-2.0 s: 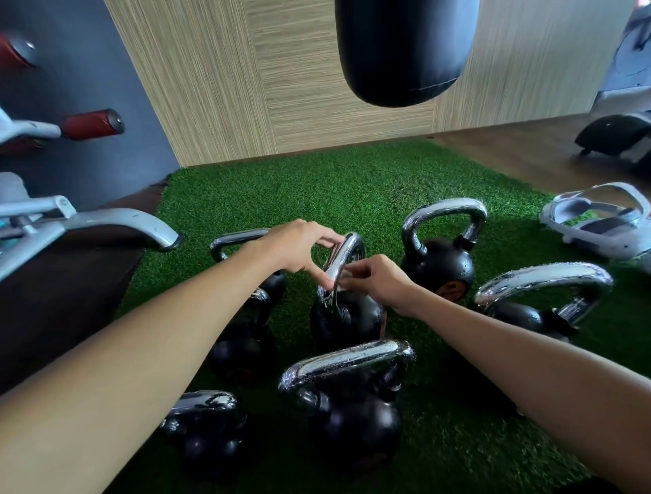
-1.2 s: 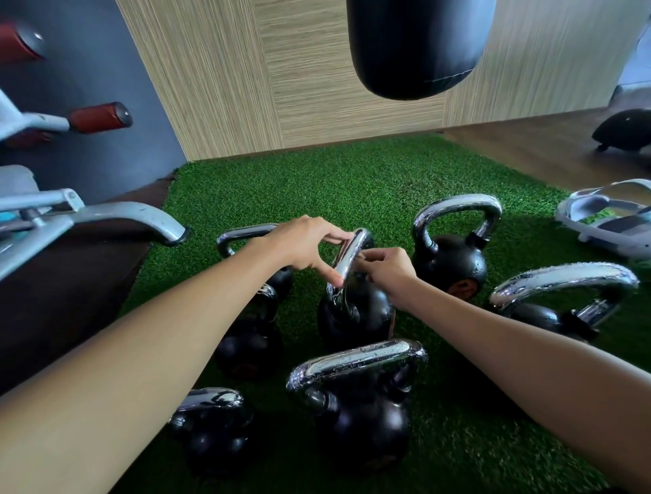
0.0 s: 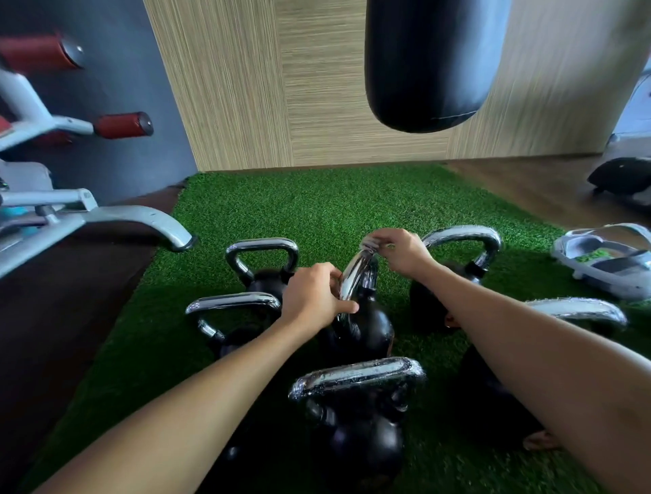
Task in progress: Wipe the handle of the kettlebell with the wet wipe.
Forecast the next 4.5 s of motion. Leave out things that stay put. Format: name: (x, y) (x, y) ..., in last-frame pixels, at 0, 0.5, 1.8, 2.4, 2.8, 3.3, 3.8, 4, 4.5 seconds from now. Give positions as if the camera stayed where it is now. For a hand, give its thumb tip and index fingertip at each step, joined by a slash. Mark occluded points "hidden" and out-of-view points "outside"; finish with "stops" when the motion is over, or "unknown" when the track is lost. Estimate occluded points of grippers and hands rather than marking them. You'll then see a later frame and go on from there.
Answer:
white wet wipe: (371, 242) (372, 249) (348, 355) (352, 367) (361, 371) (406, 357) (431, 369) (415, 415) (375, 332)
black kettlebell with chrome handle: (358, 314) (354, 312) (345, 312) stops
black kettlebell with chrome handle: (358, 420) (358, 420) (341, 425) (334, 428) (342, 432) (349, 435) (347, 439) (341, 440) (337, 448)
left hand: (363, 306)/(341, 279) (345, 300)/(335, 273) (314, 407)/(318, 373) (318, 403)/(318, 373) (321, 402)/(316, 373) (322, 405)/(318, 375) (320, 404)/(318, 376) (320, 403)/(317, 373) (363, 344)/(361, 351)
right hand: (377, 248)/(368, 240) (372, 269)/(365, 252) (347, 379)/(352, 348) (352, 377)/(347, 363) (359, 375)/(356, 367) (412, 361)/(405, 351) (430, 375)/(424, 356) (419, 411)/(406, 405) (376, 346)/(378, 333)

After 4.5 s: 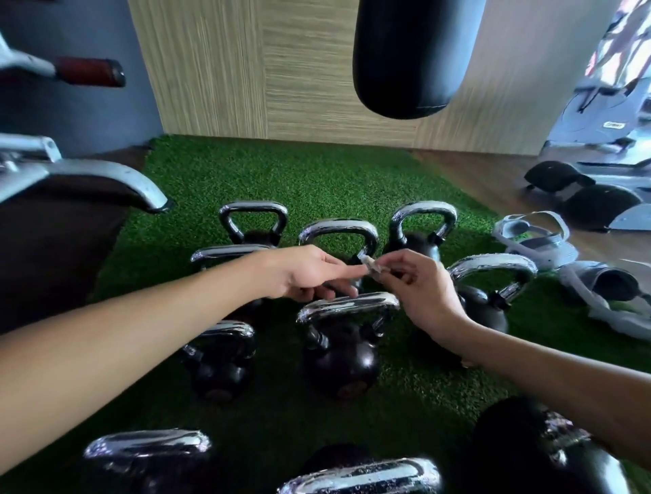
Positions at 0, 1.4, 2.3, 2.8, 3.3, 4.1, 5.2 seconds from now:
white wet wipe: (372, 265) (302, 307) (301, 340) (333, 299) (329, 285) (346, 302) (349, 292)
black kettlebell with chrome handle: (343, 344) (343, 346) (343, 346) (352, 340) (351, 341) (357, 343) (362, 351)
left hand: (366, 270)/(360, 280) (302, 315)/(300, 313) (310, 338)/(312, 359) (337, 310)/(332, 325) (335, 291)/(331, 299) (359, 310)/(355, 313) (361, 311)/(366, 302)
right hand: (373, 275)/(375, 266) (357, 304)/(356, 292) (386, 311)/(386, 305) (368, 335)/(401, 349) (367, 338)/(399, 350) (379, 341)/(408, 349) (363, 310)/(359, 290)

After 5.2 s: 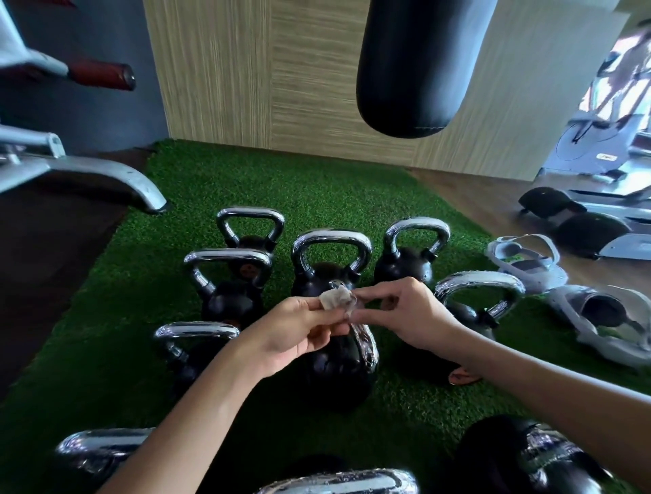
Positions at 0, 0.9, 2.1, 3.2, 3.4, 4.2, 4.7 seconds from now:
white wet wipe: (338, 298) (342, 301) (293, 311) (304, 373) (305, 376) (299, 367) (294, 331)
black kettlebell with chrome handle: (346, 356) (326, 348) (314, 351) (309, 347) (308, 347) (308, 351) (314, 357)
left hand: (348, 318)/(354, 310) (323, 325)/(293, 281) (292, 324)/(283, 288) (282, 329)/(273, 294) (284, 327)/(272, 292) (287, 326)/(273, 291) (290, 326)/(272, 293)
right hand: (351, 318)/(348, 297) (345, 307)/(349, 304) (291, 316)/(289, 308) (302, 384)/(302, 369) (310, 389)/(308, 374) (299, 373)/(302, 376) (294, 340)/(290, 340)

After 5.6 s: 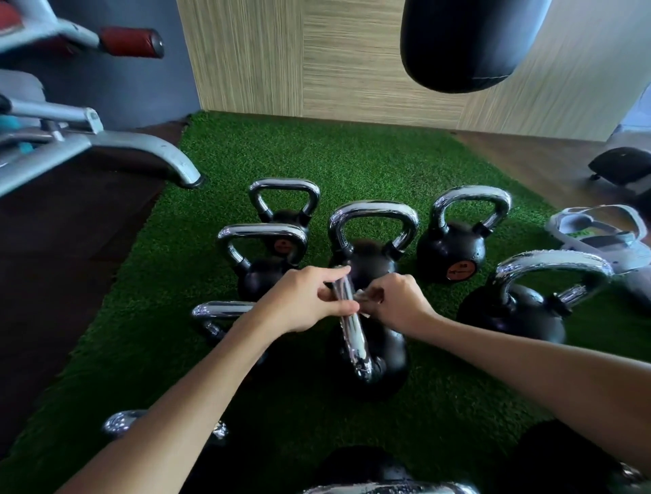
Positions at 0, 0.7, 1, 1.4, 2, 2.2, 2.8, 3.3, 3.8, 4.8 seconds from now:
white wet wipe: (362, 300) (431, 324) (433, 336) (436, 292) (445, 303) (458, 385) outside outside outside outside
black kettlebell with chrome handle: (364, 338) (385, 333) (383, 333) (374, 334) stops
black kettlebell with chrome handle: (373, 480) (373, 480) (373, 480) (373, 480) (373, 480) (373, 480) outside outside outside outside
left hand: (360, 304)/(351, 258) (383, 280)/(398, 268) (384, 280)/(397, 264) (360, 310)/(354, 290) (360, 351)/(357, 340) (338, 475)/(343, 440) outside outside outside outside
right hand: (353, 308)/(365, 305) (408, 337)/(411, 314) (411, 355)/(418, 328) (441, 312)/(426, 285) (438, 318)/(432, 290) (446, 399)/(453, 364) outside outside outside/(446, 489) outside

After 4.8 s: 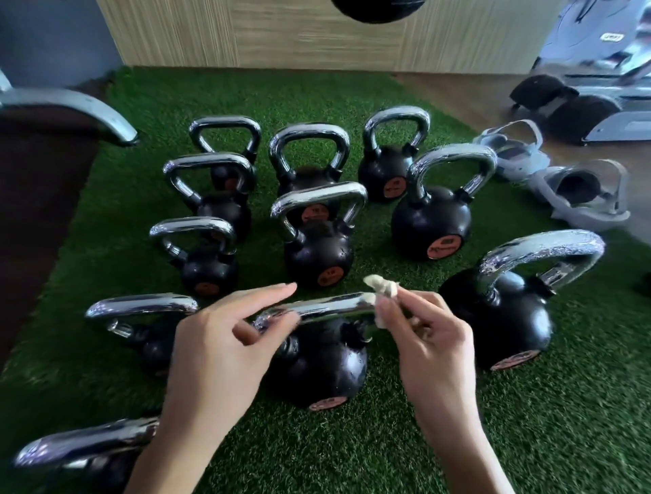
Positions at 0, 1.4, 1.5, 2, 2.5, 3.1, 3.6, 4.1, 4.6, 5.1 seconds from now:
white wet wipe: (382, 290) (262, 347) (260, 340) (306, 280) (314, 289) (341, 348) (306, 337) (388, 278) (342, 268) (314, 281)
black kettlebell with chrome handle: (321, 349) (321, 348) (322, 349) (328, 328) (329, 329) (323, 323) (334, 328) (344, 328) (340, 325) (335, 326)
left hand: (296, 329)/(293, 287) (276, 356)/(263, 350) (276, 344)/(261, 337) (307, 286)/(303, 278) (316, 294)/(318, 282) (345, 366)/(341, 340) (315, 353)/(317, 341) (371, 328)/(337, 245) (364, 346)/(319, 236) (340, 352)/(307, 240)
right hand: (382, 300)/(381, 285) (366, 317)/(355, 282) (369, 319)/(360, 289) (356, 360)/(356, 320) (359, 364)/(356, 327) (361, 364)/(356, 326) (359, 364)/(359, 308) (388, 290)/(388, 271) (341, 274)/(342, 256) (317, 293)/(314, 272)

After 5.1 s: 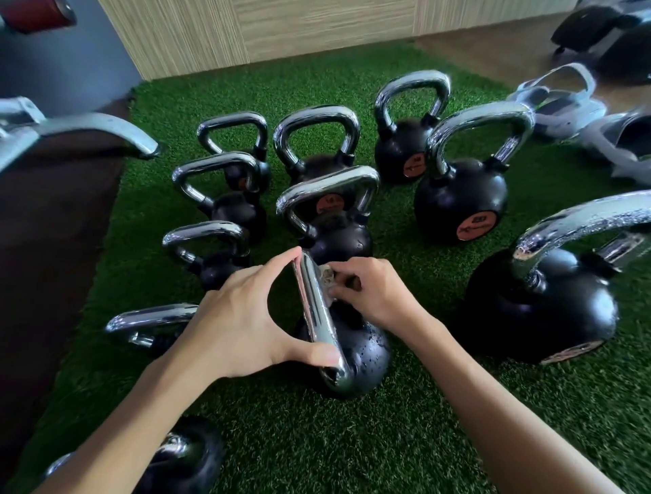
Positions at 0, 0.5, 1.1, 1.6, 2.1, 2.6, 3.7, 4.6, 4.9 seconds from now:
white wet wipe: (327, 279) (296, 263) (273, 311) (277, 385) (293, 376) (264, 359) (277, 300) (384, 290) (375, 318)
black kettlebell with chrome handle: (343, 331) (326, 332) (308, 341) (297, 330) (290, 335) (283, 342) (283, 341) (354, 341) (349, 342)
left hand: (345, 364)/(306, 238) (302, 382)/(280, 246) (271, 390)/(264, 254) (259, 394)/(262, 255) (249, 399)/(255, 258) (234, 404)/(246, 260) (242, 406)/(252, 255) (343, 333)/(351, 243) (339, 291)/(357, 257)
right hand: (330, 291)/(327, 268) (296, 262)/(297, 247) (276, 313)/(275, 296) (273, 390)/(271, 370) (291, 369)/(275, 361) (267, 362)/(258, 349) (278, 299)/(280, 296) (384, 288)/(385, 269) (346, 326)/(350, 295)

